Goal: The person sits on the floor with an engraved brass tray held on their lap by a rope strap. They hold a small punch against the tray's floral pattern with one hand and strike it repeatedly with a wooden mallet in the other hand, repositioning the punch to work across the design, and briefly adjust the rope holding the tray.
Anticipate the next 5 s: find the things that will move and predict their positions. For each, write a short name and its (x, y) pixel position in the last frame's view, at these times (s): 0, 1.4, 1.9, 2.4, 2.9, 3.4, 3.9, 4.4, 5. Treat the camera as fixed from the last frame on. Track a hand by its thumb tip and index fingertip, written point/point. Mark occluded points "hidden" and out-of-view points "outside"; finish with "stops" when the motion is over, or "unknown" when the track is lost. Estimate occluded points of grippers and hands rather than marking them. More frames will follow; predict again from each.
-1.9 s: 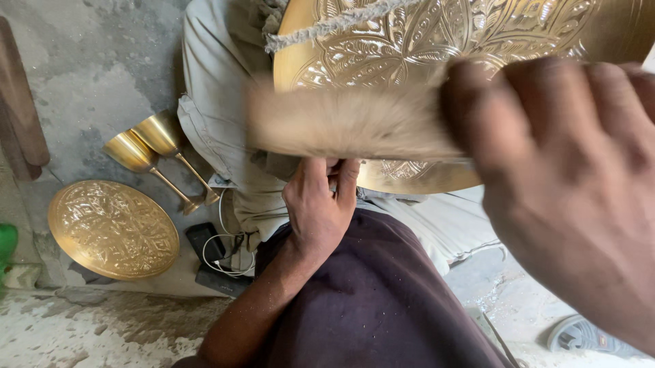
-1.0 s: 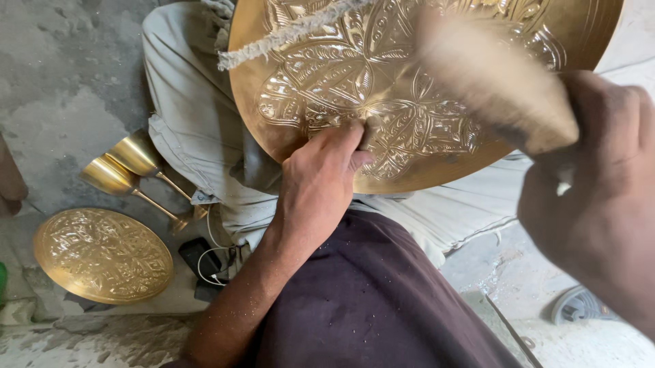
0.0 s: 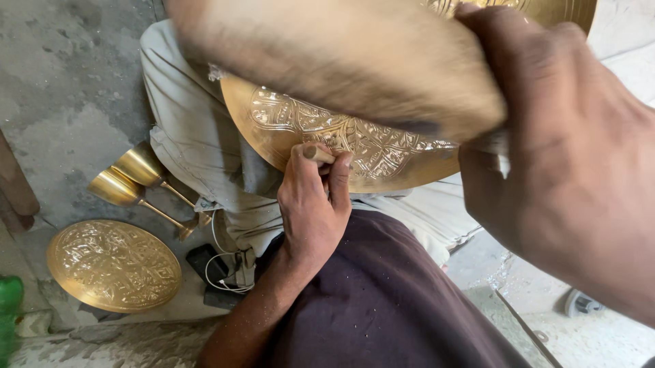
wooden mallet: (353, 61) (463, 191) (564, 182) (427, 114) (437, 62) (541, 122) (375, 211) stops
small wooden-handled punch: (319, 154) (415, 161) (385, 151) (350, 140) (323, 147) (319, 151) (206, 177) (179, 197) (168, 205)
pink cloth: hidden hidden hidden hidden hidden hidden (442, 286) (442, 286) (451, 250)
left hand: (348, 155)/(331, 159) (381, 165)/(400, 158) (368, 156)/(384, 132) (361, 153)/(343, 124) (348, 151)/(326, 153) (341, 152)/(325, 150) (247, 173)/(216, 164) (215, 190)/(186, 189) (201, 197)/(174, 196)
right hand: (490, 114)/(452, 49) (485, 237)/(501, 194) (511, 201)/(523, 194) (523, 121)/(495, 83) (492, 91)/(446, 39) (554, 163)/(576, 140) (546, 237)/(527, 242) (418, 271)/(433, 273) (387, 306)/(389, 292)

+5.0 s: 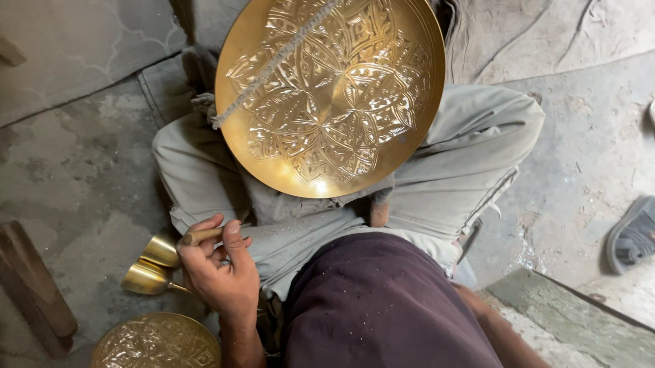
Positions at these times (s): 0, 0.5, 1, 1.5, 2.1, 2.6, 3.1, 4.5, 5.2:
wooden mallet: (380, 210) (380, 210) (380, 210) (380, 210) (380, 210) (380, 210) (421, 189) (343, 148) (347, 143)
small wooden-handled punch: (210, 234) (214, 216) (201, 218) (243, 194) (223, 214) (254, 180) (320, 154) hidden hidden
pink cloth: (449, 210) (430, 151) (360, 122) (360, 122) (367, 142) (459, 232) stops
grey abrasive sheet: hidden (431, 204) (507, 223) hidden hidden hidden hidden hidden hidden
left hand: (233, 220)/(212, 227) (235, 204)/(215, 207) (225, 206)/(205, 211) (268, 184)/(245, 183) (251, 201)/(228, 203) (279, 175)/(256, 166) (340, 150)/(323, 149) (344, 171)/(328, 177) (347, 174)/(325, 171)
right hand: (427, 303)/(425, 292) (424, 175)/(450, 160) (499, 242)/(502, 249) (438, 229)/(436, 209) (386, 189)/(371, 173) (460, 219)/(462, 223) (395, 138)/(392, 129) (398, 85)/(363, 65) (409, 79)/(375, 70)

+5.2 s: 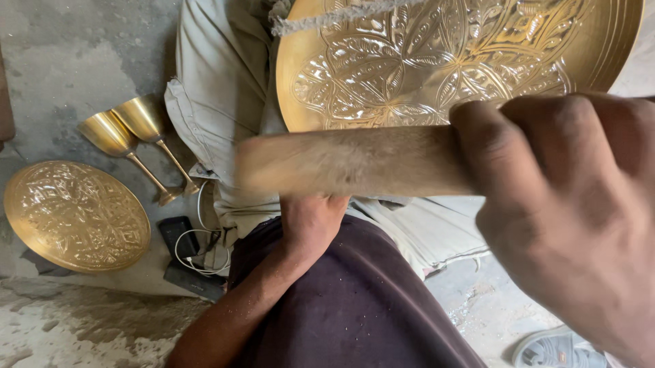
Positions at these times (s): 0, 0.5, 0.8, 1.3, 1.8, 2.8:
wooden mallet: (379, 162) (391, 156) (432, 162) (446, 99) (454, 93) (524, 169)
small wooden-handled punch: hidden hidden hidden (348, 148) (362, 139) (392, 153)
left hand: (356, 176)/(336, 159) (359, 172)/(344, 176) (352, 158)/(344, 164) (376, 156)/(357, 150) (384, 156)/(368, 144) (393, 173)/(403, 144)
right hand: (502, 146)/(473, 109) (504, 152)/(495, 108) (561, 175)/(546, 121) (575, 131)/(557, 93) (567, 122)/(558, 88) (569, 214)/(587, 170)

